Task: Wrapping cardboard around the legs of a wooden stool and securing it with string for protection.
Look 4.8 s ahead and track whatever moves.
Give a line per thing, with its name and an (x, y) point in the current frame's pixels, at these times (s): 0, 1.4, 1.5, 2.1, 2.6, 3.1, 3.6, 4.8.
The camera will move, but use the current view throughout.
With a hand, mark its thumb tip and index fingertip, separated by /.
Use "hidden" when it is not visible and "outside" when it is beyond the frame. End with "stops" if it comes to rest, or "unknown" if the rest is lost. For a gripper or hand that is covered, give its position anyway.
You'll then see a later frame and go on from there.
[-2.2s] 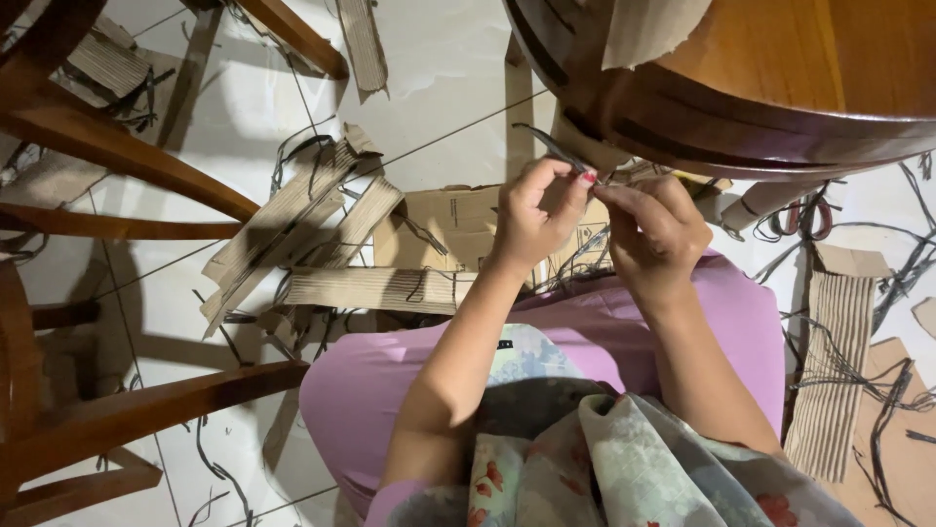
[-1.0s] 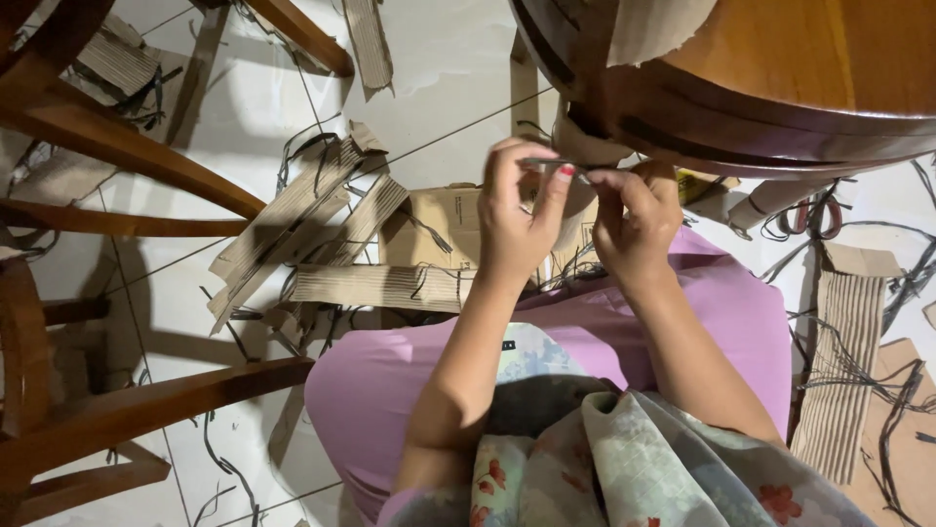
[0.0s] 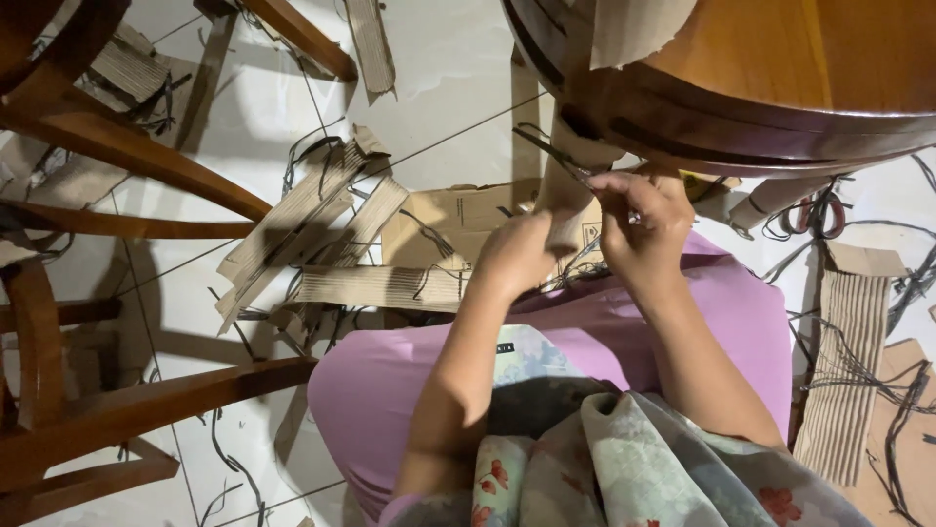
black plastic string: (576, 171) (553, 168) (553, 171) (586, 167) (587, 163) (583, 161) (556, 168) (566, 154)
left hand: (547, 256)/(550, 234) (554, 171)/(550, 178) (548, 169)/(543, 177) (552, 108)/(555, 121) (549, 116)/(553, 119) (544, 149)/(550, 151) (567, 170)/(563, 164) (550, 174)/(528, 123)
right hand: (605, 185)/(594, 185) (585, 207)/(595, 214) (559, 218)/(567, 223) (589, 211)/(585, 213) (595, 189)/(590, 185) (597, 186)/(595, 187) (541, 171)/(542, 178) (587, 166)/(572, 171)

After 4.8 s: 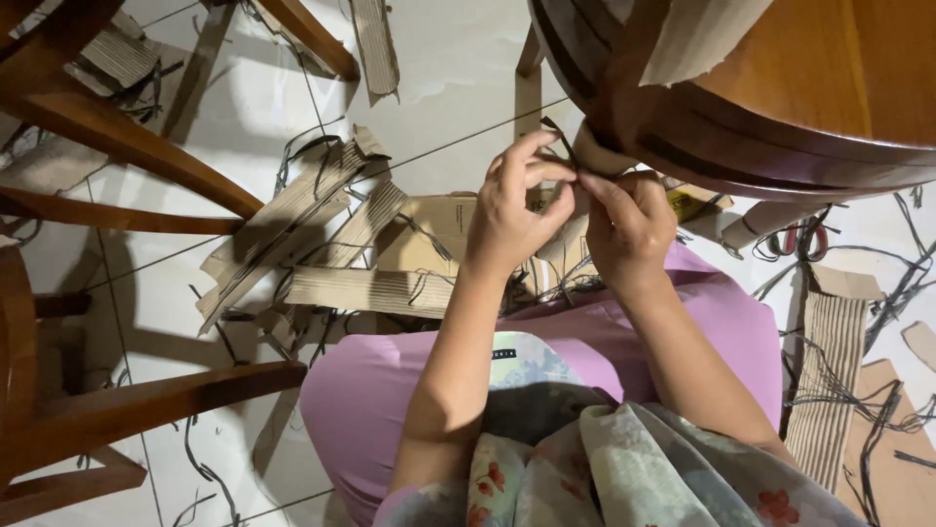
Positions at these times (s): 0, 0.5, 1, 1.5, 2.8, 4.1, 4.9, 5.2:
black plastic string: hidden hidden hidden hidden (532, 260) (540, 281) (576, 255) (581, 244)
bundle of black strings: (565, 283) (565, 283) (565, 283) (565, 283) (521, 287) (525, 292) (513, 290) (539, 315)
left hand: (567, 185)/(551, 133) (570, 185)/(531, 139) (574, 182)/(539, 137) (560, 154)/(532, 160) (551, 349)/(549, 347) (533, 269)/(535, 254) (492, 262)/(513, 254) (531, 279)/(547, 278)
right hand: (603, 179)/(589, 183) (597, 183)/(582, 189) (597, 189)/(582, 193) (607, 183)/(609, 195) (535, 286)/(533, 274) (543, 300)/(547, 292) (614, 215)/(600, 231) (592, 248)/(594, 270)

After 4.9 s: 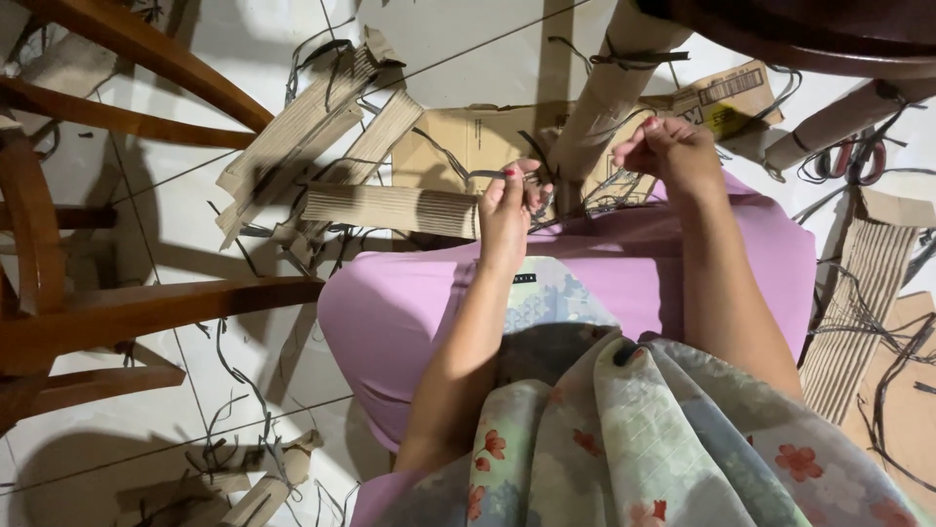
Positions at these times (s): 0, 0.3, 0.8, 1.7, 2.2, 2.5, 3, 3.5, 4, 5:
black plastic string: (603, 164) (609, 151) (647, 160) (605, 205) (606, 189) (608, 188) (684, 108) (659, 85) (635, 88) (618, 143)
bundle of black strings: (532, 193) (558, 221) (547, 225) (599, 206) (598, 205) (605, 198) (585, 221) (567, 220) stops
left hand: (511, 171)/(535, 164) (553, 189)/(570, 190) (537, 231)/(535, 219) (593, 205)/(589, 203) (584, 198)/(587, 186) (598, 185)/(607, 173) (576, 237)/(578, 213) (579, 139)/(545, 114) (585, 80)/(578, 39) (580, 146)/(581, 160)
right hand: (648, 119)/(631, 138) (620, 156)/(621, 180) (671, 134)/(660, 151) (577, 256)/(585, 222) (629, 181)/(633, 184) (616, 185)/(611, 180) (698, 114)/(697, 114) (666, 90)/(660, 84) (642, 100)/(637, 108) (628, 151)/(625, 144)

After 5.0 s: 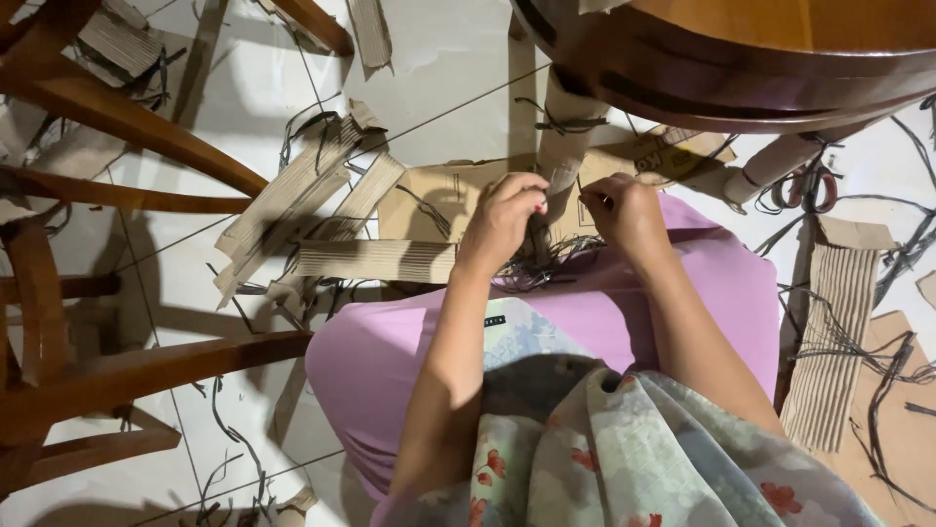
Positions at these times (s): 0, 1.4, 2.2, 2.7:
black plastic string: (575, 193) (546, 179) (544, 185) (547, 197)
left hand: (539, 199)/(541, 211) (543, 177)/(534, 162) (530, 184)/(529, 202) (531, 191)/(533, 191)
right hand: (587, 199)/(584, 193) (559, 193)/(551, 195) (558, 198)/(557, 198) (559, 196)/(564, 196)

